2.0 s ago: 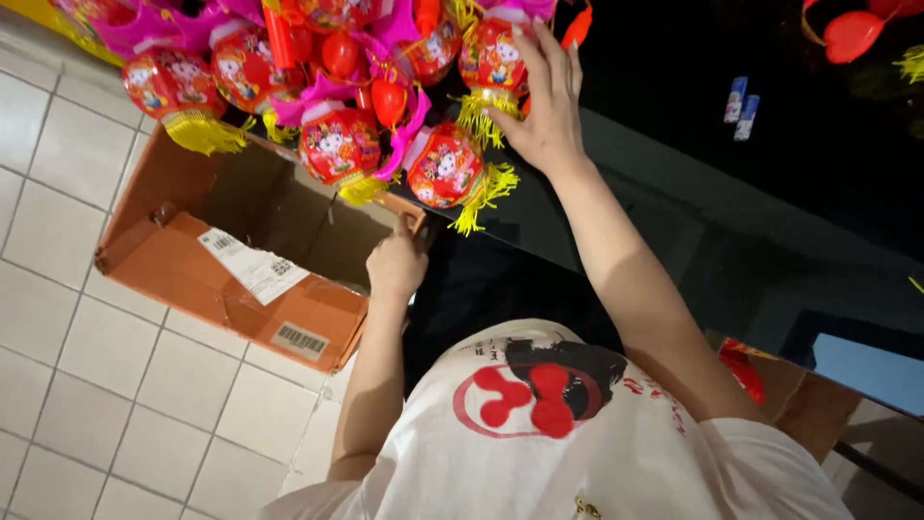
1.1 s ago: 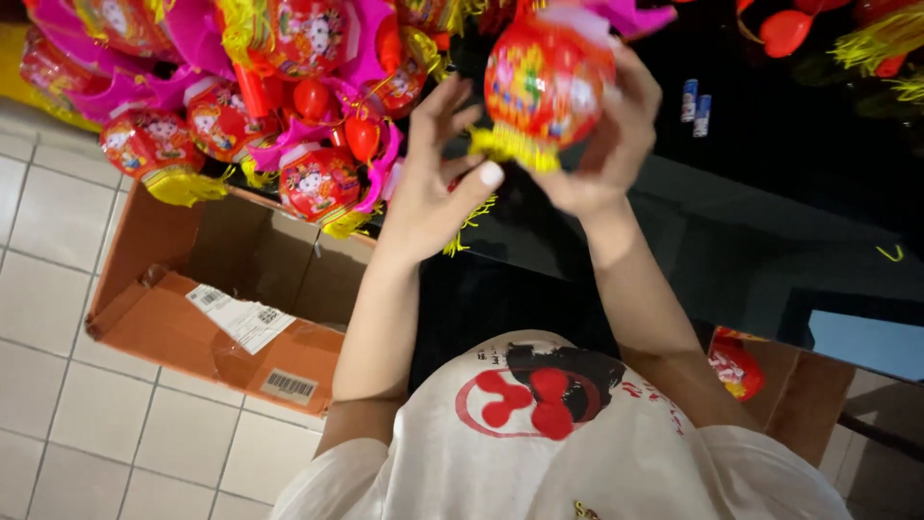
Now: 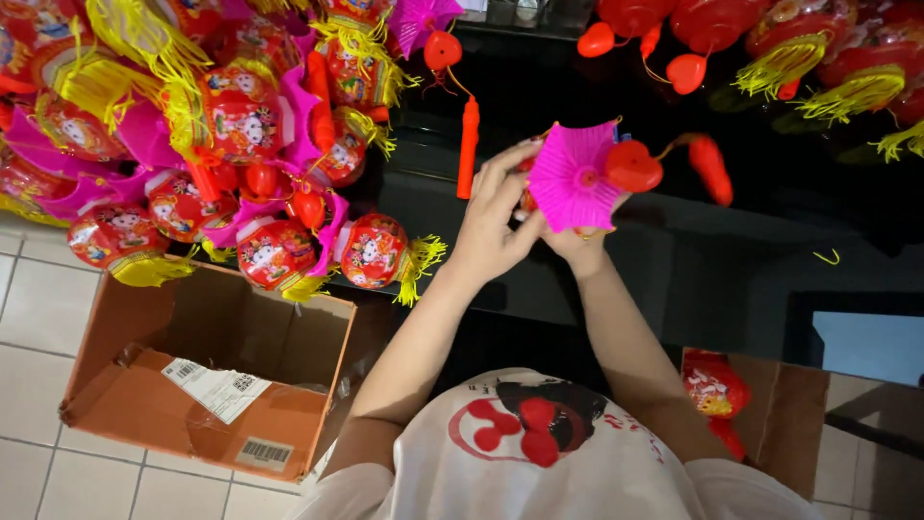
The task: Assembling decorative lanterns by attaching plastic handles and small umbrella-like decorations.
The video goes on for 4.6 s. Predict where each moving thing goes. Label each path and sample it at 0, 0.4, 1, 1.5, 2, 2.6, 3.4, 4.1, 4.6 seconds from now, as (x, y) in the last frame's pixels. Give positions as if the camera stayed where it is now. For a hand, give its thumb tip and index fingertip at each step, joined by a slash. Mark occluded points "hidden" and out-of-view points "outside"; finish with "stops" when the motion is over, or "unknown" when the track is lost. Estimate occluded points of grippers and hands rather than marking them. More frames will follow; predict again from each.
red lantern with pink umbrella top, yellow tassel and red handle: (575, 181) (584, 178) (561, 195) (554, 196) (564, 189) (532, 171) (516, 159) (501, 159) (508, 171)
left hand: (554, 204)/(549, 179) (519, 219)/(530, 219) (527, 161)/(547, 129) (533, 140)/(542, 110) (524, 146)/(529, 132) (528, 204)/(512, 135) (517, 187)/(498, 133) (491, 188)/(483, 152) (484, 206)/(492, 174)
right hand: (599, 282)/(656, 180) (628, 291)/(669, 226) (586, 270)/(623, 208) (529, 254)/(554, 206) (525, 236)/(550, 200) (562, 204)/(563, 166) (549, 192)/(585, 151) (546, 202)/(544, 193) (570, 173)/(585, 148)

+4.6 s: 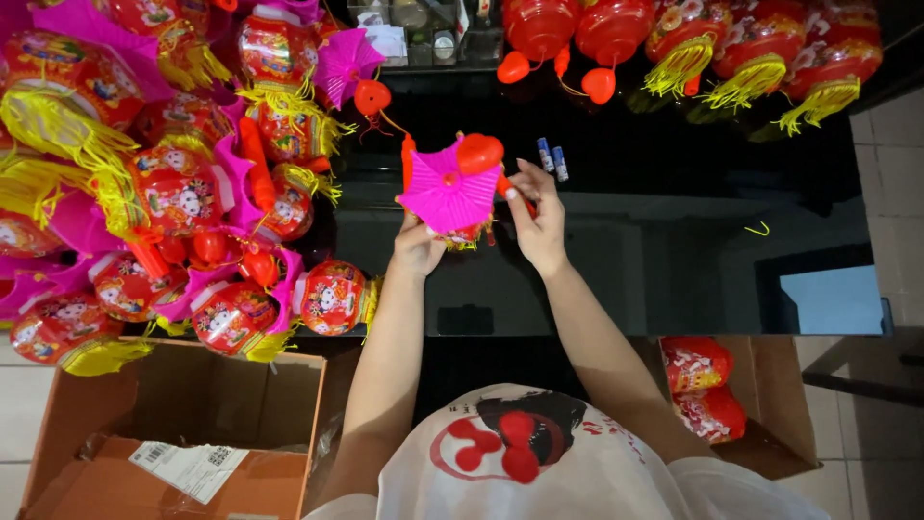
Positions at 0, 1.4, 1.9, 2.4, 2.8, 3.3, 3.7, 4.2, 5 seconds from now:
red lantern with pink umbrella top, yellow tassel and red handle: (452, 196) (448, 189) (449, 190) (449, 189) (449, 189) (447, 188) (475, 195) (494, 181) (495, 181)
left hand: (436, 233)/(438, 202) (431, 215)/(437, 178) (434, 212)/(439, 175) (430, 208)/(436, 177) (430, 207)/(439, 177) (427, 206)/(438, 177) (457, 211)/(441, 169) (442, 187)/(451, 183) (520, 235)/(447, 158)
right hand: (511, 190)/(519, 164) (543, 177)/(515, 192) (537, 179)/(514, 189) (533, 180)/(510, 190) (535, 178)/(510, 186) (530, 182)/(508, 190) (485, 222)/(493, 177) (500, 216)/(514, 179) (489, 219)/(513, 167)

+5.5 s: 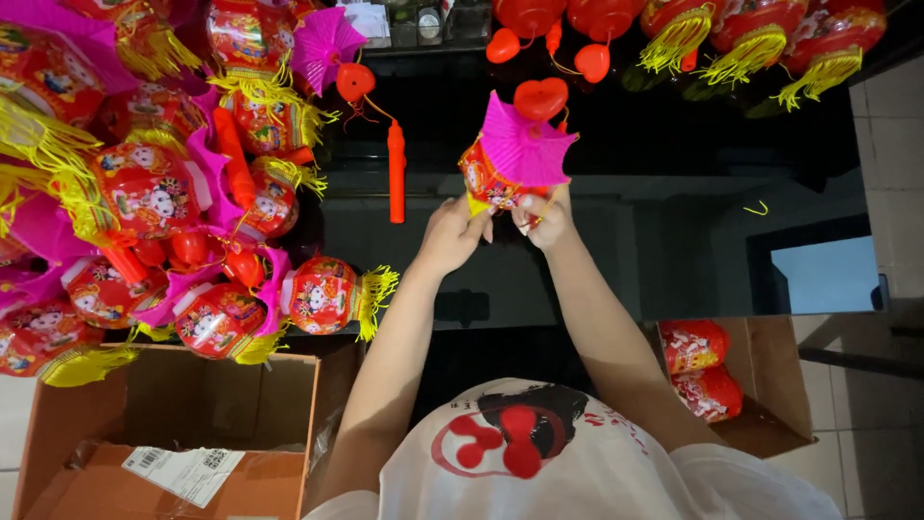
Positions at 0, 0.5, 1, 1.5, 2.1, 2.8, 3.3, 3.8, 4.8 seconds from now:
red lantern with pink umbrella top, yellow tassel and red handle: (511, 159) (509, 173) (517, 164) (478, 189) (459, 178) (464, 182) (476, 182) (488, 177) (486, 181)
left hand: (494, 214)/(489, 211) (506, 230)/(475, 169) (461, 205)/(455, 172) (474, 219)/(450, 159) (458, 203)/(433, 158) (467, 207)/(448, 163) (481, 215)/(457, 164) (445, 182)/(451, 171) (519, 240)/(485, 168)
right hand: (519, 199)/(523, 193) (518, 196)/(521, 175) (520, 193)/(521, 151) (504, 201)/(504, 153) (536, 169)/(514, 148) (526, 165)/(505, 157) (496, 203)/(503, 157) (511, 195)/(513, 150) (516, 207)/(514, 149)

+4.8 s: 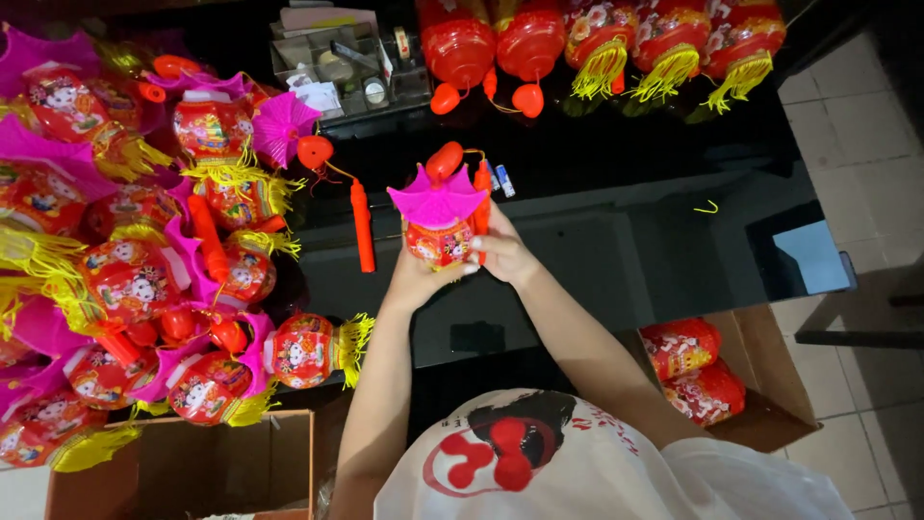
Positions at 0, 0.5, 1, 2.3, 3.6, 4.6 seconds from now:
red lantern with pink umbrella top, yellow tassel and red handle: (439, 224) (467, 205) (439, 225) (416, 218) (419, 222) (441, 229)
left hand: (478, 273)/(438, 211) (442, 263)/(456, 242) (454, 275)/(426, 216) (420, 230)/(397, 201) (400, 234)/(393, 211) (418, 244)/(443, 222)
right hand: (468, 244)/(458, 192) (495, 221)/(486, 176) (472, 244)/(462, 192) (496, 197)/(471, 187) (475, 210)/(461, 198) (517, 265)/(493, 249)

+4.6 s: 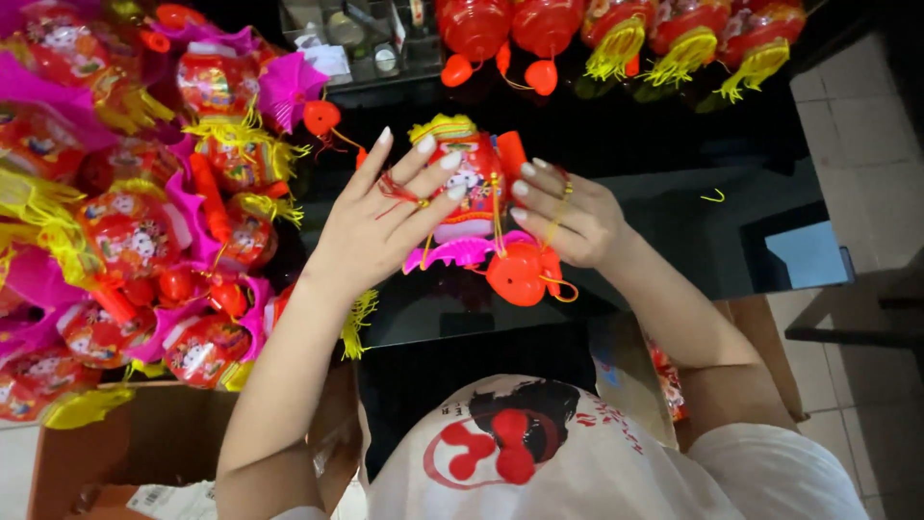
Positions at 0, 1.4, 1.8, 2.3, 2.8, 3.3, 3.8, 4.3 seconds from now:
red lantern with pink umbrella top, yellow tassel and red handle: (462, 195) (403, 223) (394, 228) (386, 235) (380, 230) stops
left hand: (439, 208)/(466, 187) (509, 214)/(495, 220) (481, 188)/(493, 172) (467, 188)/(477, 172) stops
right hand: (536, 236)/(513, 219) (510, 184)/(498, 196) (495, 198)/(487, 209) (490, 199)/(488, 222) (488, 194)/(488, 219) stops

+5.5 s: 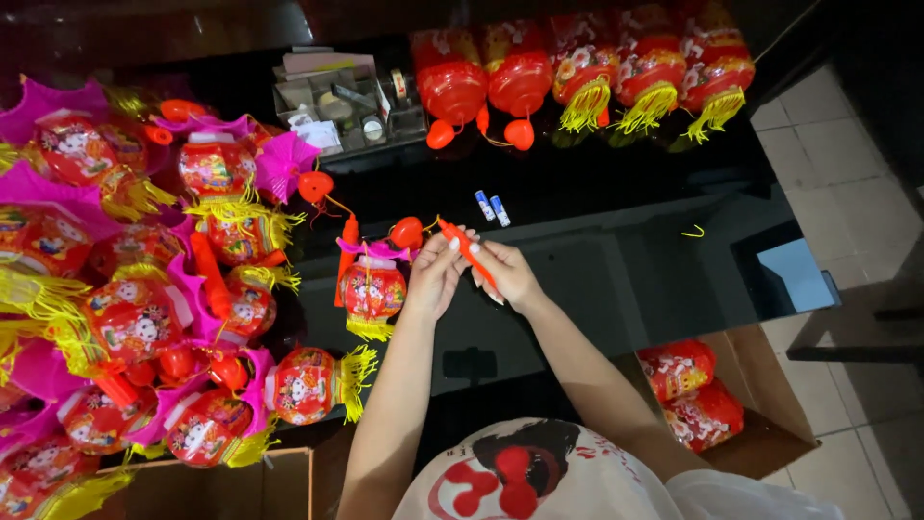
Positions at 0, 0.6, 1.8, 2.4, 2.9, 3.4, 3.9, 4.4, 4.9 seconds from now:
red lantern with pink umbrella top, yellow tassel and red handle: (372, 287) (372, 286) (354, 313) (342, 312) (342, 310) (334, 298) (329, 302) stops
left hand: (457, 242)/(461, 226) (455, 245)/(459, 224) (464, 300)/(444, 277) (419, 267)/(416, 253) (426, 239)/(422, 228) (424, 233)/(423, 215) (408, 231)/(414, 214) stops
right hand: (472, 246)/(474, 270) (474, 249)/(471, 270) (381, 258)/(375, 236) (547, 180)/(640, 174) (545, 189)/(624, 187) (438, 269)/(443, 233) (453, 253)/(454, 252) (462, 246)/(462, 255) (458, 246)/(460, 244)

